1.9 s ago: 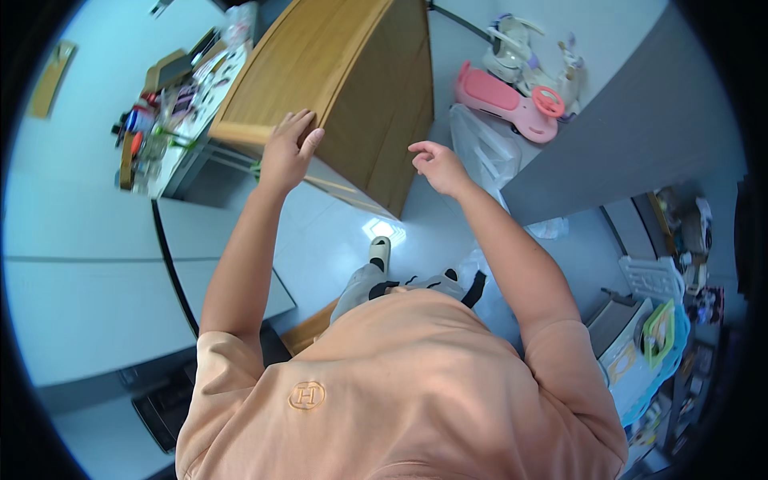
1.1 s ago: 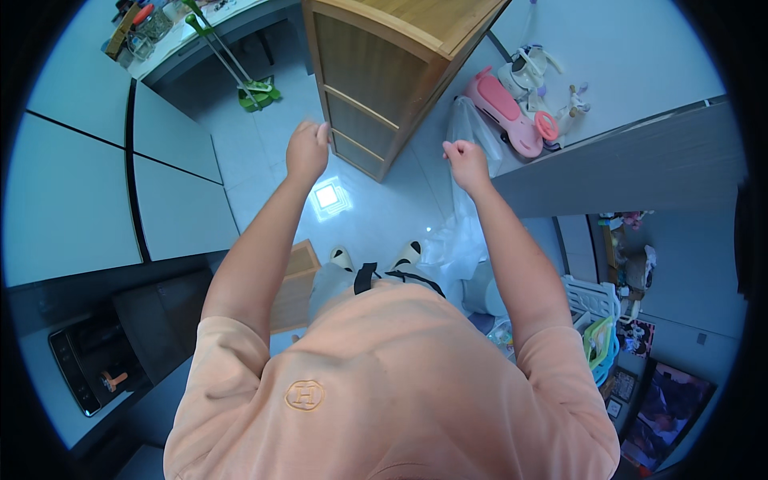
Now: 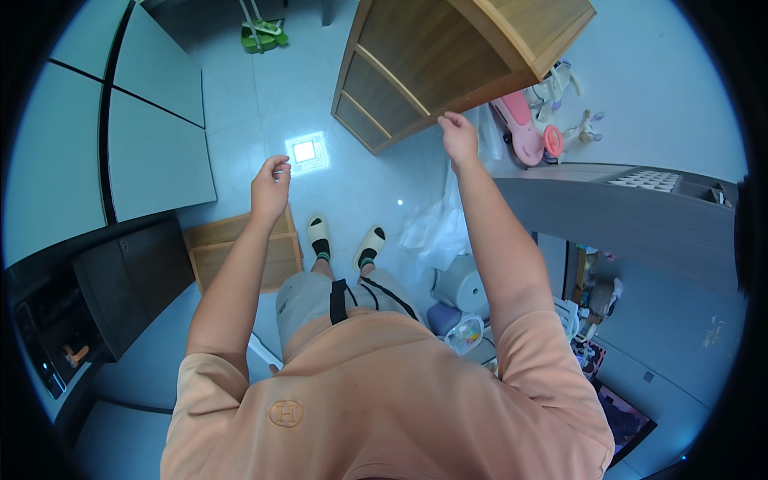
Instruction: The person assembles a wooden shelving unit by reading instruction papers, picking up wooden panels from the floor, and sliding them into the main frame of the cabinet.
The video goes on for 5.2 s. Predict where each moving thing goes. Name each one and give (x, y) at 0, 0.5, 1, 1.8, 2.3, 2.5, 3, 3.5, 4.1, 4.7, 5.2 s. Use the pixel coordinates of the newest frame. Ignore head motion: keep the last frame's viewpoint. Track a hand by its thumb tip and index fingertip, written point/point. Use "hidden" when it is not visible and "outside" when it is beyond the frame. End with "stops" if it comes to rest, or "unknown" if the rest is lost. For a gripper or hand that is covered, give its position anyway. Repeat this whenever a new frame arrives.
wooden shelving cabinet: (438, 60) (438, 60) (438, 60) (485, 18) (483, 10) (488, 14) (519, 36) (551, 84) (570, 93) (540, 63) (537, 56)
left hand: (287, 168)/(287, 160) (318, 104)/(319, 97) (436, 51)/(437, 40) outside outside outside (446, 14)/(424, 19) (500, 107)/(484, 108) (534, 158)/(515, 159) (380, 13)/(379, 21) outside/(422, 5)
right hand: (444, 113)/(447, 111) (482, 103)/(482, 112) (500, 96)/(514, 59) (530, 94)/(538, 76) (510, 67)/(515, 61) (521, 66)/(528, 64) (568, 105)/(562, 104) (595, 133)/(588, 143) (576, 105)/(594, 100) (543, 69)/(563, 52) (557, 89)/(568, 76)

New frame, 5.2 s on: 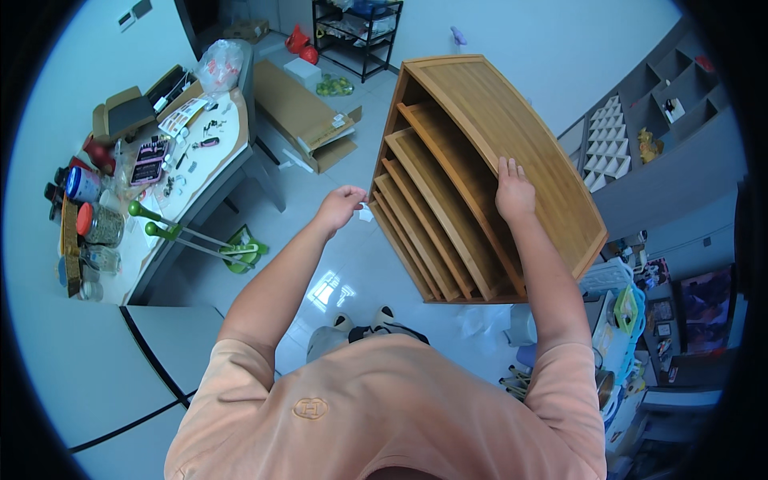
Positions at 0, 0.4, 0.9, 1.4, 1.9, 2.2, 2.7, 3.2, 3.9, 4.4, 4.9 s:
wooden shelving cabinet: (480, 180) (502, 203) (498, 195) (421, 185) (421, 185) hidden hidden hidden hidden hidden hidden
printed instruction sheet: (182, 116) (182, 116) (182, 116) (182, 116) (182, 116) (182, 116) (178, 124) (130, 156) (107, 159) (120, 81) (139, 88)
left hand: (362, 192)/(365, 196) (380, 131)/(368, 125) (405, 138)/(401, 137) (192, 167)/(187, 162) (145, 164)/(139, 161) (169, 148)/(161, 150) (166, 148)/(178, 156) (116, 166)/(117, 165) (95, 195)/(98, 194) (117, 104)/(123, 113) (136, 106)/(143, 115)
right hand: (506, 180)/(505, 159) (524, 217)/(520, 194) (489, 212)/(501, 178) (234, 172)/(231, 148) (200, 135)/(203, 134) (204, 126)/(196, 119) (194, 115)/(185, 114) (157, 125)/(146, 130) (123, 119)/(118, 128) (143, 49)/(136, 58) (157, 62)/(152, 70)

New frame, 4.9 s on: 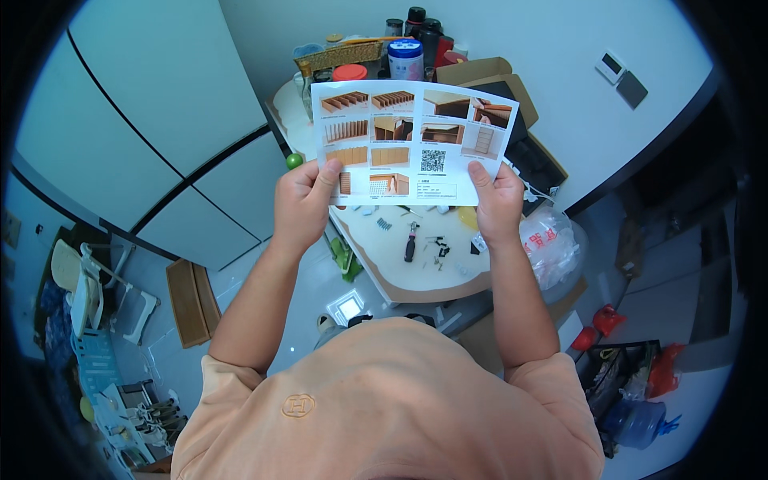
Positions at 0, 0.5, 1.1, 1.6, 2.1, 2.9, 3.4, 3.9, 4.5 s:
printed instruction sheet: (412, 144) (406, 154) (410, 150) (409, 148) (407, 152) (371, 160) (373, 157) (395, 168) (405, 169)
left hand: (336, 162)/(347, 172) (336, 174)/(343, 189) (339, 171)/(346, 188) (338, 168)/(347, 185) (339, 170)/(347, 189) (324, 181)/(331, 195) (322, 180)/(330, 193) (342, 187)/(345, 200) (346, 189)/(350, 204)

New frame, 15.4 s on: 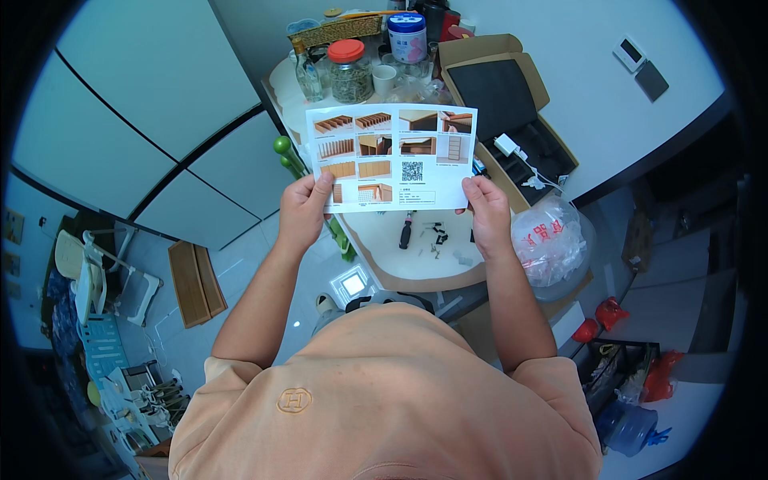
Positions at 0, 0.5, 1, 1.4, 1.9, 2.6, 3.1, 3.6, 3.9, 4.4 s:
printed instruction sheet: (392, 158) (384, 157) (426, 160) (394, 178) hidden hidden hidden hidden hidden hidden
left hand: (328, 174)/(340, 189) (326, 175)/(338, 190) (320, 230)/(323, 228) (258, 271)/(263, 271) (196, 332)/(200, 332) (200, 366)/(204, 368) (163, 350)/(166, 354) (161, 340)/(161, 342) (173, 328)/(171, 329) (189, 313)/(185, 317)
right hand: (466, 182)/(456, 187) (459, 184)/(448, 188) (449, 193)/(454, 190) (310, 193)/(307, 181) (191, 254)/(192, 252) (168, 266)/(171, 266) (158, 263)/(161, 262) (173, 268)/(178, 262) (185, 291)/(191, 284) (213, 274)/(221, 271)

